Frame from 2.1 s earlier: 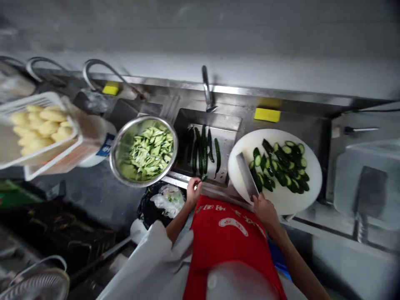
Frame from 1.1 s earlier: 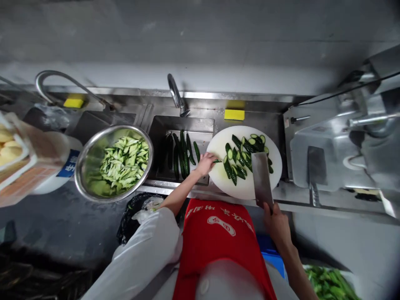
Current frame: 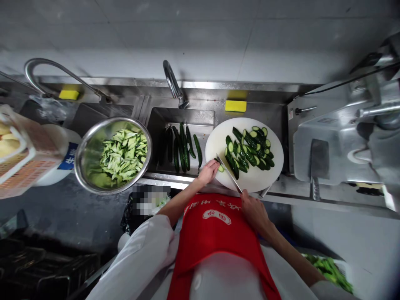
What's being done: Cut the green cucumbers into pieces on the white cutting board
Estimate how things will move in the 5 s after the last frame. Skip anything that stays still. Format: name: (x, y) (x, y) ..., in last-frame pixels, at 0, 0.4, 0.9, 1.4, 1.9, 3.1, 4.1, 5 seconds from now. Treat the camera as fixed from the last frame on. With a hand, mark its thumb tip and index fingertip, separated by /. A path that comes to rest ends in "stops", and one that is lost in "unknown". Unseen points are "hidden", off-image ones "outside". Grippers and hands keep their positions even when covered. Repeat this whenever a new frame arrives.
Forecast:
left hand: (219, 166)/(222, 166) (218, 167)/(222, 165) (217, 167)/(221, 165) (217, 167)/(220, 165) (215, 169)/(219, 167) (214, 162)/(217, 161) (222, 164)/(216, 159) (220, 168)/(222, 167)
right hand: (242, 197)/(241, 193) (239, 192)/(239, 191) (236, 190)/(237, 190) (235, 191)/(237, 191) (234, 190)/(236, 191) (245, 195)/(248, 197) (238, 192)/(240, 194) (235, 193)/(236, 195)

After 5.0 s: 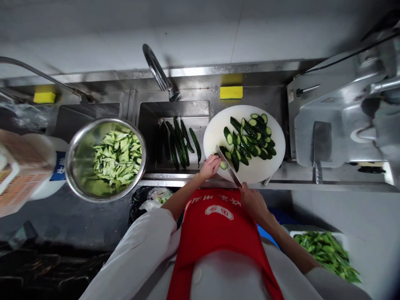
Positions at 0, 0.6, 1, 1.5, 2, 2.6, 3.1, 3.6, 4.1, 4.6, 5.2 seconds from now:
diagonally cut cucumber piece: hidden hidden hidden hidden hidden (218, 133) (217, 154) (218, 159) (219, 161) (210, 154) (220, 161)
left hand: (220, 163)/(223, 162) (219, 164)/(222, 163) (218, 164)/(222, 163) (218, 164)/(222, 163) (216, 162)/(219, 161) (220, 138)/(221, 134) (213, 156)/(221, 152) (220, 158)/(214, 158) (217, 157)/(216, 154) (211, 152)/(208, 151) (219, 161)/(219, 162)
right hand: (239, 187)/(240, 188) (236, 186)/(237, 187) (235, 185)/(236, 186) (234, 183)/(236, 185) (235, 180)/(237, 182) (241, 188)/(242, 189) (239, 184)/(240, 185) (237, 184)/(238, 185) (239, 182)/(241, 184) (238, 182)/(240, 185) (235, 179)/(237, 179)

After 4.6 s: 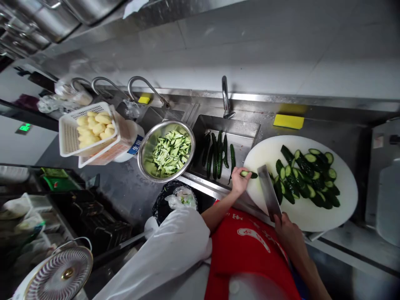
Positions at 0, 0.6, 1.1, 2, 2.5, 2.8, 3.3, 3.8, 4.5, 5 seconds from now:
steel cleaver: (269, 193) (267, 190) (263, 189) (257, 182) (257, 183) (256, 182) (256, 184) (257, 185) (256, 182) (258, 200)
diagonally cut cucumber piece: (249, 175) (258, 186) (256, 185) (255, 185) (254, 186) (255, 186) (254, 188) hidden hidden hidden
left hand: (250, 173)/(247, 171) (257, 186)/(256, 187) (257, 188)/(260, 189) (254, 188)/(258, 188) (253, 189)/(257, 188) (253, 191)/(256, 190) (252, 192)/(257, 191) (252, 192)/(257, 191) (251, 193)/(255, 192) (280, 189)/(285, 192)
right hand: (274, 217)/(275, 222) (272, 212)/(273, 213) (272, 217)/(272, 213) (267, 209)/(269, 209) (266, 208)/(268, 209) (265, 207)/(267, 208) (266, 211)/(268, 212) (267, 213)/(270, 215) (265, 205)/(267, 208) (269, 218)/(270, 217)

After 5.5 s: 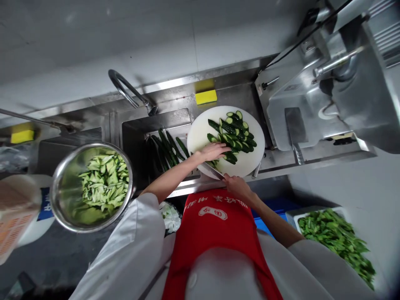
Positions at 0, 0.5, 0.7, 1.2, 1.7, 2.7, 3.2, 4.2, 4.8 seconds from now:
steel cleaver: (214, 170) (215, 159) (214, 160) (215, 164) (212, 163) (203, 157) (204, 157) (207, 159) (206, 163)
left hand: (225, 155)/(231, 151) (203, 154)/(201, 150) (207, 161)/(204, 154) (204, 161)/(206, 160) (204, 161)/(207, 159) (202, 162)/(205, 161) (201, 163)/(205, 161) (190, 136)/(192, 134) (207, 135)/(205, 131)
right hand: (224, 180)/(226, 179) (227, 174)/(230, 175) (226, 175)/(229, 176) (227, 180)/(229, 179) (223, 177)/(225, 176) (218, 174)/(221, 173) (216, 172)/(219, 172) (221, 173)/(224, 173) (221, 177)/(223, 176)

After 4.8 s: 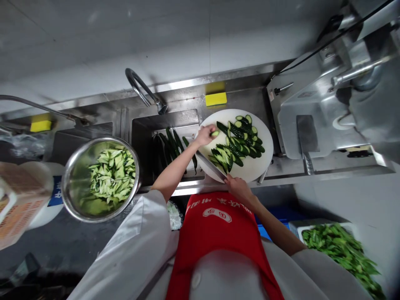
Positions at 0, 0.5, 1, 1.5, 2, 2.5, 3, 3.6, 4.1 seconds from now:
steel cleaver: (212, 165) (216, 161) (214, 162) (211, 158) (209, 158) (206, 158) stops
diagonally cut cucumber piece: (214, 133) (205, 160) (209, 163) (209, 164) (209, 163) (207, 163) (207, 164) (207, 166) hidden
left hand: (215, 137)/(213, 133) (204, 159)/(202, 164) (210, 165)/(213, 165) (209, 165)/(212, 164) (208, 165)/(211, 164) (206, 166)/(210, 165) (206, 166)/(210, 165) (205, 168)/(209, 166) (205, 171)/(209, 169)
right hand: (227, 180)/(228, 179) (226, 177)/(228, 177) (224, 178)/(225, 176) (221, 177)/(223, 175) (220, 176)/(222, 176) (218, 176)/(221, 176) (217, 176)/(220, 176) stops

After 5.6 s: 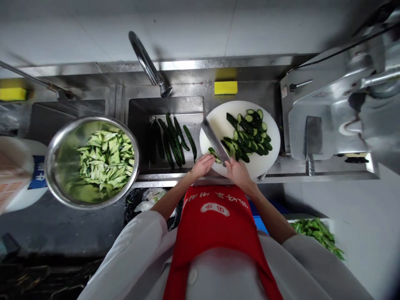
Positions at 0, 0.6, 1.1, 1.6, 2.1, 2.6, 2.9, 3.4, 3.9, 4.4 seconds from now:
steel cleaver: (215, 142) (257, 131) (254, 133) (217, 156) (223, 158) (223, 160) (224, 163) (220, 158) (221, 161) (218, 158)
diagonally cut cucumber piece: hidden (235, 155) (220, 152) (200, 151) (215, 156) stops
left hand: (214, 163)/(218, 161) (238, 161)/(235, 155) (220, 152)/(218, 148) (199, 154)/(197, 152) (214, 157)/(215, 156) (215, 157)/(218, 155) (215, 157)/(217, 155) (212, 158)/(215, 156) stops
right hand: (227, 161)/(229, 162) (260, 154)/(261, 156) (257, 158)/(258, 159) (229, 171)/(230, 172) (236, 177)/(237, 177) (236, 181)/(237, 181) (235, 180)/(237, 181) (233, 179)/(234, 180) stops

